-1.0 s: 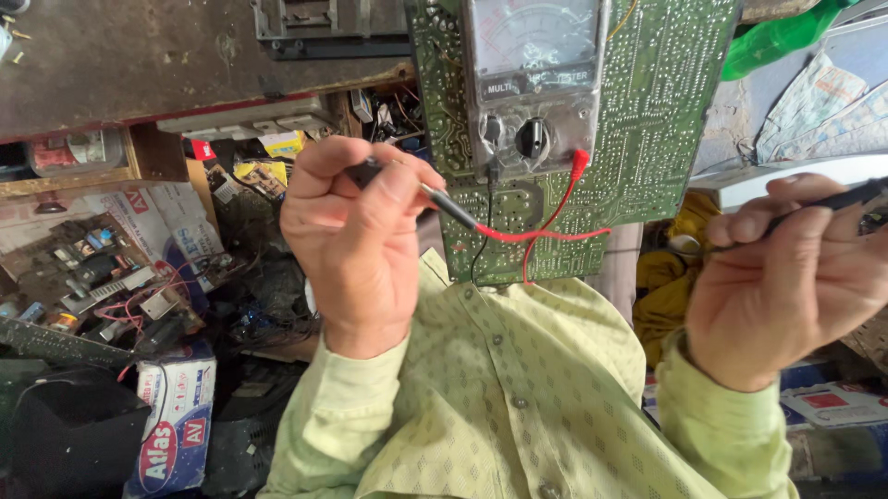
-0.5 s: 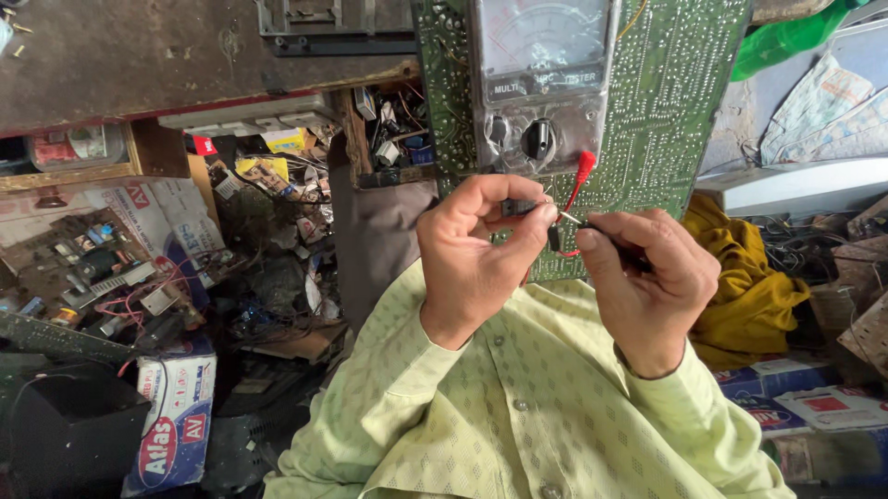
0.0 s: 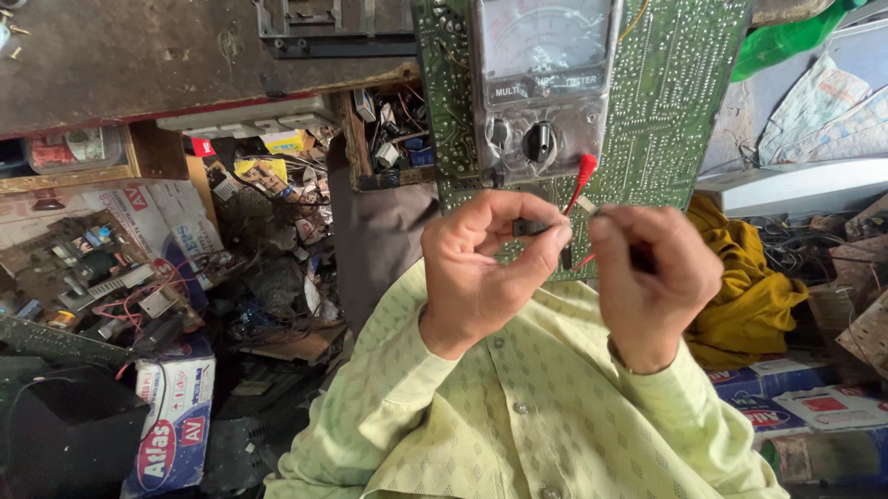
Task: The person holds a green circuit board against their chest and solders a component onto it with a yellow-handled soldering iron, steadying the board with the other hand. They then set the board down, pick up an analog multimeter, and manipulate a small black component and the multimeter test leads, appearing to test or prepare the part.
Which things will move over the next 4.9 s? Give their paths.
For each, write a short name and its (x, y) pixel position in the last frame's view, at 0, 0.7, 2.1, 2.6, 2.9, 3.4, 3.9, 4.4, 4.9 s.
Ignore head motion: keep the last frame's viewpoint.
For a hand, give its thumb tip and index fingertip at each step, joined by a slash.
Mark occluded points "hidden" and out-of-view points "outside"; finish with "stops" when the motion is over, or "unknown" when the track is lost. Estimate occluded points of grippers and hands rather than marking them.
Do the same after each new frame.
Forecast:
small black cylindrical capacitor: (529, 227) (520, 212) (532, 202) (551, 190) (554, 184) (570, 188) (576, 189) (575, 196) (584, 202)
black test probe with red lead: (566, 255) (560, 243) (576, 236) (596, 222) (608, 216) (638, 208) (634, 210) (633, 240) (633, 248)
black test probe with black lead: (637, 254) (621, 257) (632, 250) (666, 225) (654, 212) (656, 236) (653, 233) hidden hidden
left hand: (561, 231)/(553, 214) (550, 214)/(539, 196) (564, 207)/(553, 186) (582, 192)/(570, 173) (586, 183)/(571, 163) (604, 187)/(586, 167) (607, 188)/(589, 168) (604, 191)/(593, 177) (611, 198)/(601, 184)
right hand: (602, 217)/(613, 220) (582, 224)/(594, 222) (592, 220)/(604, 213) (624, 209)/(637, 193) (629, 234)/(638, 200) (650, 241)/(649, 228) (643, 239)/(636, 229) (655, 208)/(668, 183) (634, 206)/(641, 200)

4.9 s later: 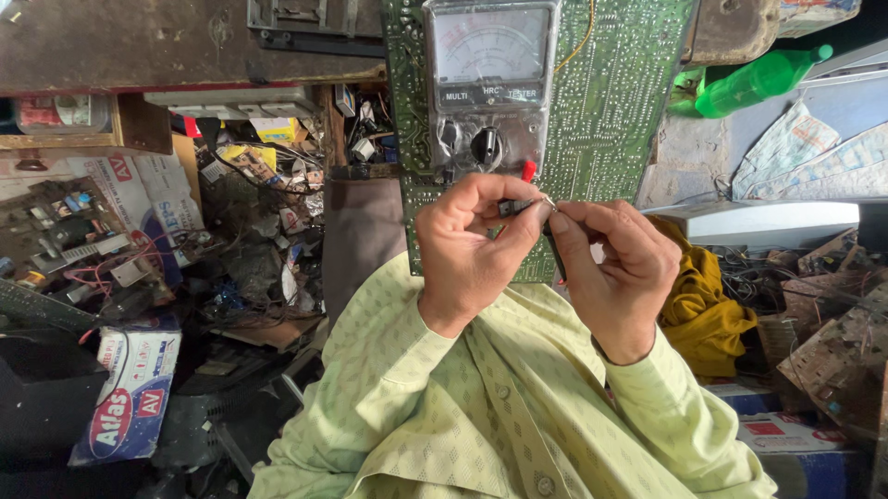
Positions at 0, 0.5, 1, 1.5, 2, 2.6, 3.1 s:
small black cylindrical capacitor: (515, 207) (520, 209) (521, 217) (517, 220) (510, 235) (502, 205) hidden
black test probe with red lead: (555, 252) (560, 255) (562, 258) (548, 265) (537, 275) (543, 241) (664, 234)
black test probe with black lead: hidden hidden hidden hidden hidden (571, 247) (685, 229)
left hand: (539, 206)/(530, 192) (546, 208)/(538, 194) (549, 219)/(541, 203) (543, 225)/(535, 209) (539, 246)/(542, 233) (532, 213)/(520, 193) (481, 192)/(487, 196)
right hand: (560, 215)/(566, 210) (564, 215)/(569, 208) (586, 204)/(588, 194) (566, 214)/(566, 209) (561, 231)/(557, 220) (548, 258)/(564, 231) (659, 247)/(673, 213)

